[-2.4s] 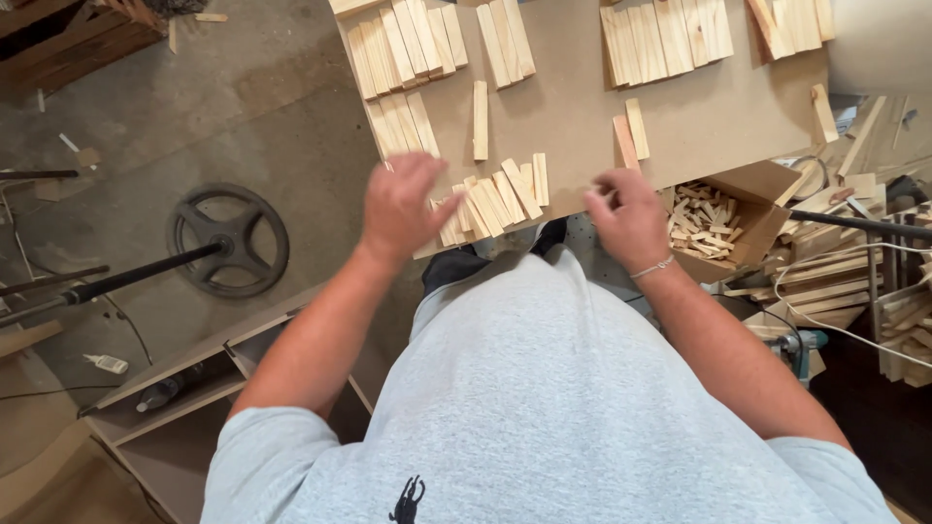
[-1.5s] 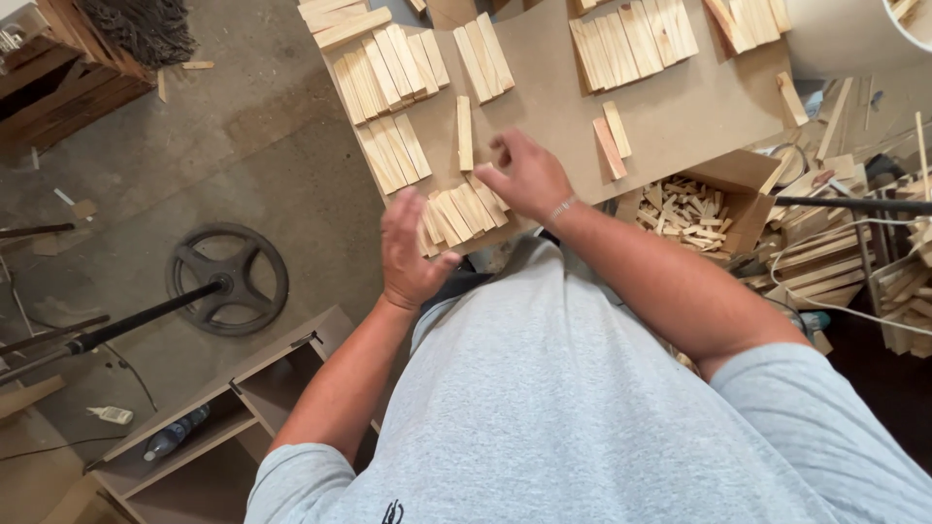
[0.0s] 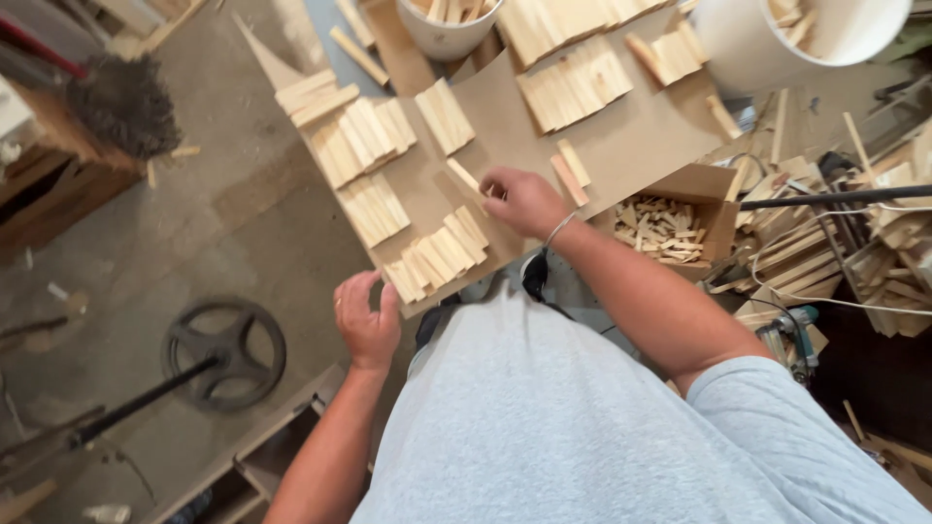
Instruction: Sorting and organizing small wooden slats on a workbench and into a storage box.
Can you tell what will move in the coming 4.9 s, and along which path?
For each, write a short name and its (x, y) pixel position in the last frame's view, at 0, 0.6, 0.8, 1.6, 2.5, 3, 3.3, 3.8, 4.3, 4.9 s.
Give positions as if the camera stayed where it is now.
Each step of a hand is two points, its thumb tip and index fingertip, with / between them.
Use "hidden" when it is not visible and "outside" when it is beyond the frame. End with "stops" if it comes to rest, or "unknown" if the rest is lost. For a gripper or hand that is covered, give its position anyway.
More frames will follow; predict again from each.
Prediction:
pale wooden slat: (466, 178) (527, 133) (530, 63) hidden (695, 1) hidden hidden hidden hidden hidden
left hand: (389, 285)/(380, 277) (354, 284)/(347, 276) (358, 288)/(351, 280) (354, 307)/(349, 303) (593, 289)/(594, 279) (728, 288)/(717, 283) (698, 259)/(682, 250) (671, 212)/(658, 203) (664, 219)/(648, 203) (659, 223)/(649, 216)
right hand: (484, 204)/(485, 190) (530, 170)/(532, 165) (533, 101)/(538, 102) (584, 11)/(591, 9) (669, 342)/(673, 347) (704, 323)/(704, 327) (700, 274)/(699, 280) (696, 219)/(702, 216) (690, 206)/(699, 209) (668, 220)/(671, 219)

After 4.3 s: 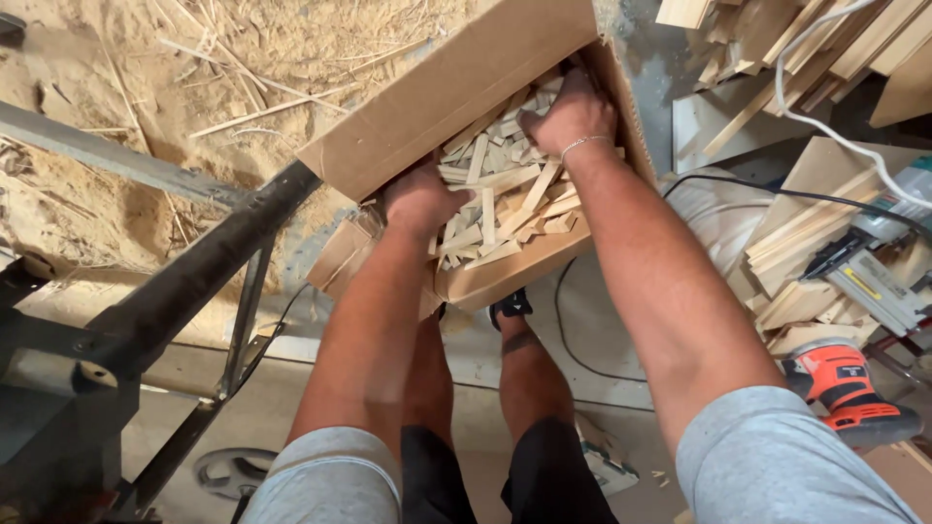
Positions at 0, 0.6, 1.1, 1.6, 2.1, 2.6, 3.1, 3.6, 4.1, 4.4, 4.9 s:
bunch of wooden slats: (502, 182) (502, 182) (507, 180) (511, 175) (504, 174) (495, 155) (508, 158) (532, 163) (574, 276) outside hidden
left hand: (476, 196)/(437, 158) (471, 216)/(455, 189) (490, 209)/(462, 186) (490, 161)/(468, 177) (504, 145)/(458, 163) (497, 127)/(489, 154) (512, 125)/(470, 149) (552, 202)/(514, 156) (611, 433)/(538, 323) unknown
right hand: (518, 116)/(552, 90) (482, 200)/(495, 178) (539, 143)/(580, 90) (526, 165)/(564, 149) (518, 161)/(554, 147) (484, 147)/(520, 132) (518, 118)/(541, 117) (544, 169)/(565, 157) (593, 373)/(595, 333) unknown

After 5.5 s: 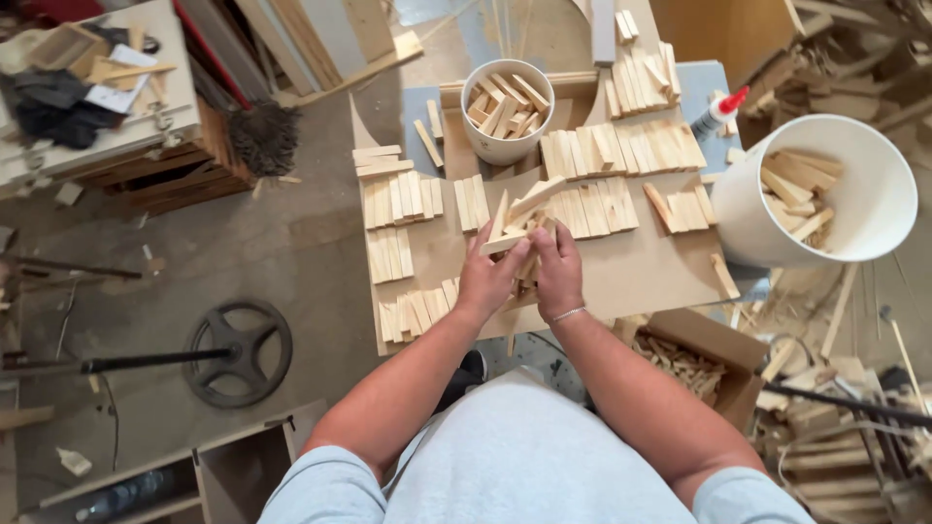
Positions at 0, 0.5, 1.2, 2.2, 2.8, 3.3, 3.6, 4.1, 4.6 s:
bunch of wooden slats: (521, 226) (516, 231) (514, 242) (501, 244) stops
pale tapered wooden slat: hidden hidden (511, 293) (546, 323) (608, 298) (694, 255) (684, 267) (642, 269) (636, 271)
left hand: (529, 242)/(497, 221) (517, 238)/(489, 217) (500, 245)/(481, 220) (575, 408)/(599, 382) (607, 482)/(636, 489) (573, 395)/(585, 399) (496, 383)/(496, 381) (515, 421)/(507, 425) (486, 370)/(479, 374)
right hand: (530, 231)/(535, 216) (528, 231)/(533, 215) (568, 204)/(561, 193) (543, 325)/(539, 310) (618, 303)/(619, 297) (710, 279)/(717, 270) (692, 285)/(684, 276) (664, 279)/(656, 276) (635, 294)/(649, 280)

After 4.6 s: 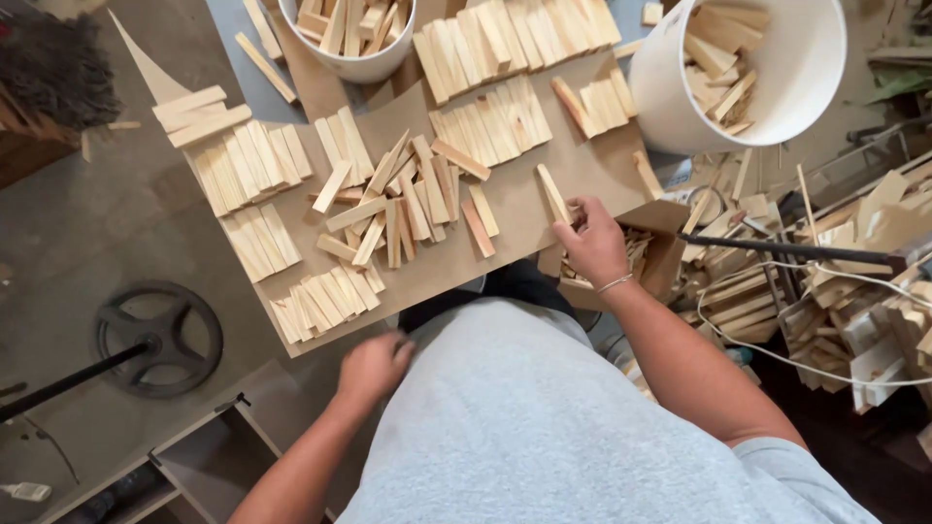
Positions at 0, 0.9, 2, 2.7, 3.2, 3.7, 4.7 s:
reddish wooden slat: (478, 229) (478, 229) (478, 229) (478, 235) (475, 237) (501, 229) (551, 197)
pale tapered wooden slat: (553, 196) (538, 206) (538, 206) (538, 206) (538, 206) (508, 230) hidden
tan wooden slat: hidden hidden (570, 170) (571, 192) (565, 189) (530, 204) (573, 196)
left hand: (414, 346)/(409, 347) (424, 280)/(420, 277) (468, 279)/(457, 270) (493, 269)/(503, 254) (494, 272)/(492, 259) (522, 264)/(521, 250) (570, 232)/(564, 212)
right hand: (555, 226)/(569, 204) (518, 228)/(534, 203) (598, 173)/(613, 171) (569, 214)/(580, 200) (566, 203)/(575, 191) (530, 218)/(537, 206) (587, 214)/(576, 201)

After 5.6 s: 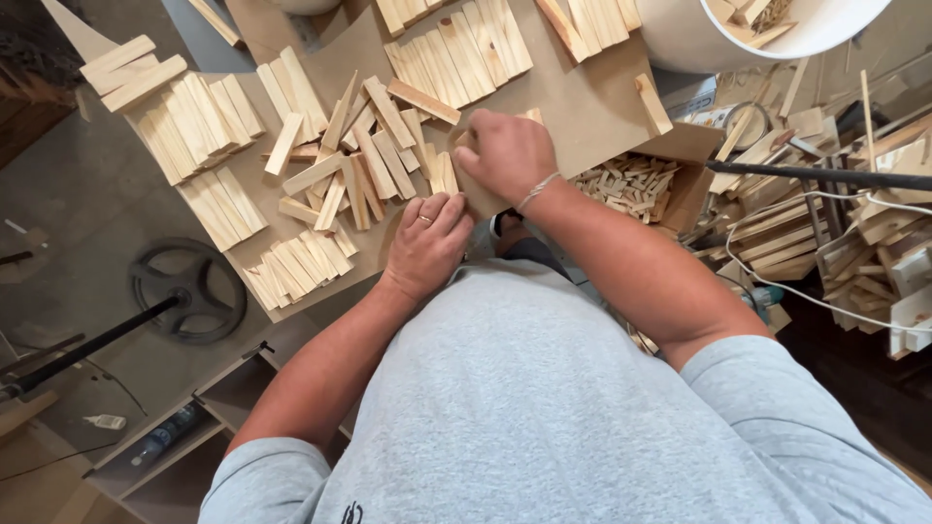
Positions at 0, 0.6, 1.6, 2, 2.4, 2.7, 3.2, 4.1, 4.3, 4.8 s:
pale tapered wooden slat: (450, 176) (542, 178) (553, 142) stops
orange-edged wooden slat: (424, 100) (424, 100) (424, 100) (430, 106) (522, 121) (553, 156) (568, 141) stops
left hand: (471, 223)/(467, 221) (507, 190)/(510, 179) (406, 105)/(414, 89) (392, 92)/(410, 95) (507, 153)/(520, 132) (546, 175)/(551, 157) (536, 202)/(536, 160) (533, 275)/(537, 238) (422, 460)/(451, 442) (348, 496)/(364, 460)
right hand: (452, 154)/(479, 144) (554, 204)/(554, 173) (582, 164)/(575, 164) (587, 153)/(581, 150) (548, 157)/(541, 141) (559, 167)/(566, 148) (585, 156)/(581, 142) (591, 158)/(589, 142) (598, 160)/(598, 153) (416, 181)/(423, 153)

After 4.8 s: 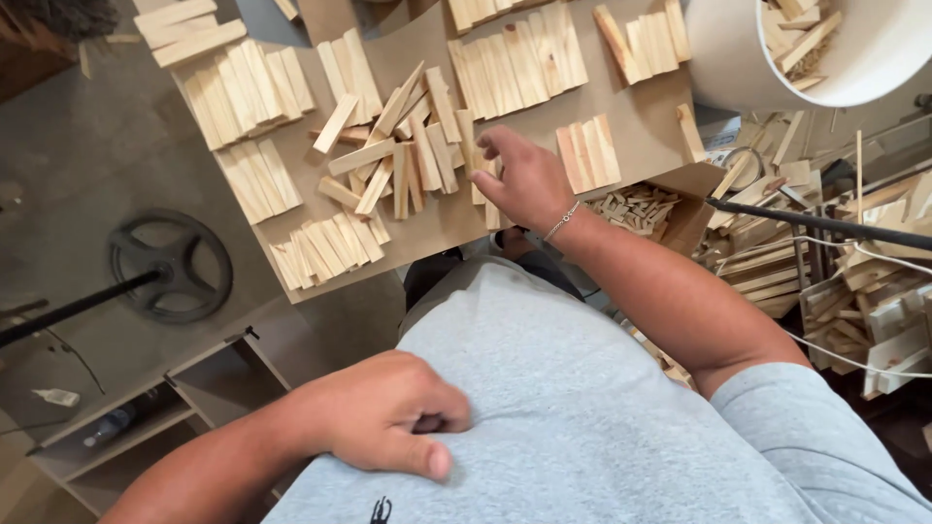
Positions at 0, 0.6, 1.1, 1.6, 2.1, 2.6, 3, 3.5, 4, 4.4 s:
light wooden slat: (425, 156) (433, 157) (641, 141) (621, 149) (635, 148) stops
brownish tapered wooden slat: (412, 175) (412, 175) (416, 171) (415, 168) (521, 226) (546, 236) (548, 229) (661, 144) (635, 144) (642, 139)
left hand: (447, 469)/(429, 441) (418, 368)/(406, 348) (440, 213)/(427, 189) (422, 210)/(425, 191) (481, 235)/(487, 204) (514, 224)/(515, 215) (510, 217)/(513, 207) (495, 205)/(493, 184) (464, 204)/(465, 197) (573, 216)/(581, 192)
right hand: (472, 174)/(482, 147) (425, 189)/(442, 161) (630, 171)/(650, 156) (633, 167)/(629, 156) (554, 234)/(539, 183) (573, 233)/(544, 223) (581, 239)/(557, 219) (666, 169)/(670, 156) (643, 166)/(645, 160) (598, 198)/(623, 153)

